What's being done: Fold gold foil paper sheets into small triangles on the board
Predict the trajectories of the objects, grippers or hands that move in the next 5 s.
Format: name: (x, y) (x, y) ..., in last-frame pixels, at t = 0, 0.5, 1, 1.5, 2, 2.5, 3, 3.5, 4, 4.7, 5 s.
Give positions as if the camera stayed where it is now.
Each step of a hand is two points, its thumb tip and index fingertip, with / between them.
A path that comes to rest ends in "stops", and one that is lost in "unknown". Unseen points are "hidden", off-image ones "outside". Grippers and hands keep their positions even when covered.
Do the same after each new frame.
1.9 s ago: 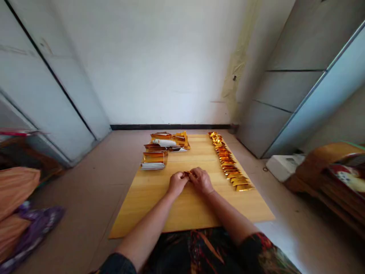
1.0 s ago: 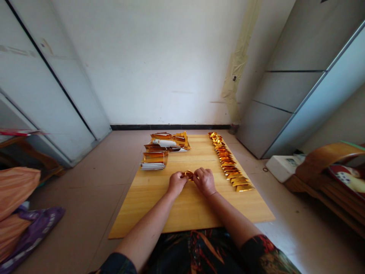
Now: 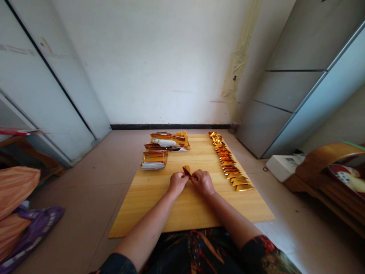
folded gold foil triangle: (187, 171) (186, 171) (189, 173) (191, 174) (229, 186) (248, 195) (248, 197) (244, 190) (242, 191) (245, 193) (245, 193)
left hand: (188, 176)/(187, 182) (189, 176)/(188, 182) (190, 180)/(190, 177) (189, 179)/(188, 182) (190, 184)/(190, 182) (190, 181)/(190, 181) (190, 181)/(190, 181) (190, 181)/(190, 181) (190, 181)/(190, 181) (180, 174)/(181, 174) (180, 174)/(182, 176)
right hand: (193, 176)/(193, 178) (194, 174)/(194, 178) (199, 172)/(199, 176) (200, 174)/(199, 178) (236, 186)/(234, 190) (259, 196)/(257, 200) (259, 196)/(257, 201) (253, 191)/(254, 196) (257, 194)/(248, 190) (185, 162)/(180, 162) (184, 152)/(179, 151)

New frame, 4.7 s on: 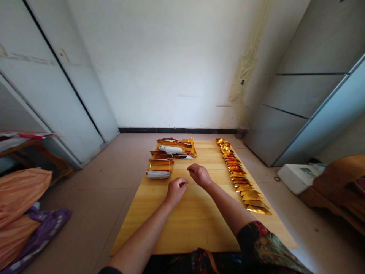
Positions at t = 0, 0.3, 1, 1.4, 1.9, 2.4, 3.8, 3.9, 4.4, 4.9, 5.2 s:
gold foil sheet with white back: hidden hidden (179, 157) (182, 157) (187, 154) (191, 170) (195, 174) stops
left hand: (186, 184)/(188, 184) (186, 185)/(188, 186) (186, 179)/(188, 180) (186, 178)/(188, 180) (185, 178)/(188, 179) (190, 172)/(185, 165) (191, 179)/(195, 178) (192, 179)/(196, 178) (192, 179)/(192, 166) (189, 180)/(193, 173) (191, 181)/(195, 177)
right hand: (192, 171)/(187, 171) (190, 160)/(186, 159) (183, 158)/(183, 159) (185, 161)/(185, 163) (190, 158)/(188, 161) (190, 176)/(187, 174) (203, 182)/(196, 173) (202, 178)/(198, 170) (200, 172)/(199, 173) stops

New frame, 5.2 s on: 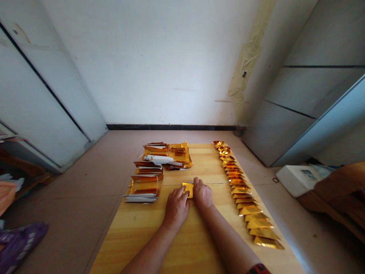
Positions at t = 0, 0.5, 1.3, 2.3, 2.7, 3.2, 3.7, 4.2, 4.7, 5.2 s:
left hand: (185, 200)/(190, 194) (186, 200)/(191, 192) (186, 201)/(193, 189) (187, 199)/(193, 192) (186, 195)/(191, 191) (185, 196)/(188, 195) (185, 194)/(187, 194) (187, 198)/(189, 193) (188, 194)/(190, 194) (182, 189)/(186, 187)
right hand: (197, 185)/(195, 185) (196, 185)/(195, 184) (197, 183)/(196, 181) (197, 197)/(191, 194) (195, 195)/(193, 195) (192, 201)/(187, 197) (195, 202)/(193, 200) (194, 198)/(192, 196) (194, 196)/(192, 193) (196, 187)/(193, 190)

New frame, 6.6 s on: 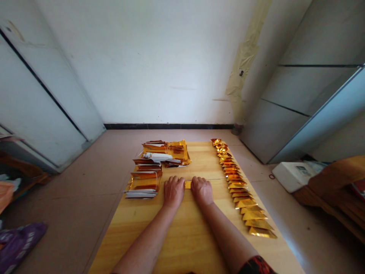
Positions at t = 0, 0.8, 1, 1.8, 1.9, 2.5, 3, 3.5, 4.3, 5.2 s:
right hand: (194, 182)/(194, 184) (190, 185)/(194, 173) (195, 186)/(196, 173) (194, 185)/(192, 184) (194, 186)/(192, 185) (194, 187)/(191, 187) (193, 187)/(191, 186) (194, 184)/(194, 186) (194, 184)/(194, 186) (189, 183)/(192, 179)

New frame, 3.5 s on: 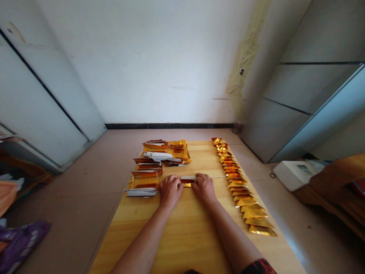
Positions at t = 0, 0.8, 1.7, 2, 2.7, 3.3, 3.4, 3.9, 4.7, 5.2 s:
right hand: (195, 183)/(194, 185) (195, 183)/(194, 185) (189, 182)/(192, 178) (193, 181)/(194, 176) (189, 185)/(194, 173) (199, 184)/(198, 173) (194, 184)/(197, 172) (195, 184)/(192, 177) stops

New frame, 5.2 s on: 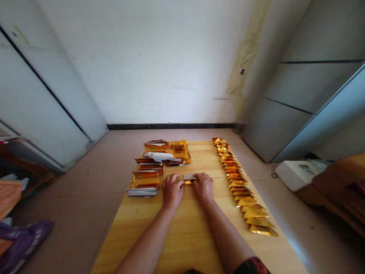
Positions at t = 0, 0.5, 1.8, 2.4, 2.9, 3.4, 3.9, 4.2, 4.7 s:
gold foil sheet with white back: (189, 180) (190, 179) (192, 184) (192, 184) (192, 183) (192, 187) (190, 185) stops
left hand: (182, 185)/(185, 185) (184, 185)/(183, 185) (180, 188)/(189, 185) (190, 191)/(193, 190) (190, 191)/(193, 190) (190, 191)/(193, 190) (187, 191)/(188, 190) stops
right hand: (197, 181)/(194, 177) (196, 182)/(194, 181) (190, 198)/(191, 192) (199, 179)/(197, 173) (198, 179)/(194, 172) (192, 183)/(191, 183) (192, 184)/(191, 184) stops

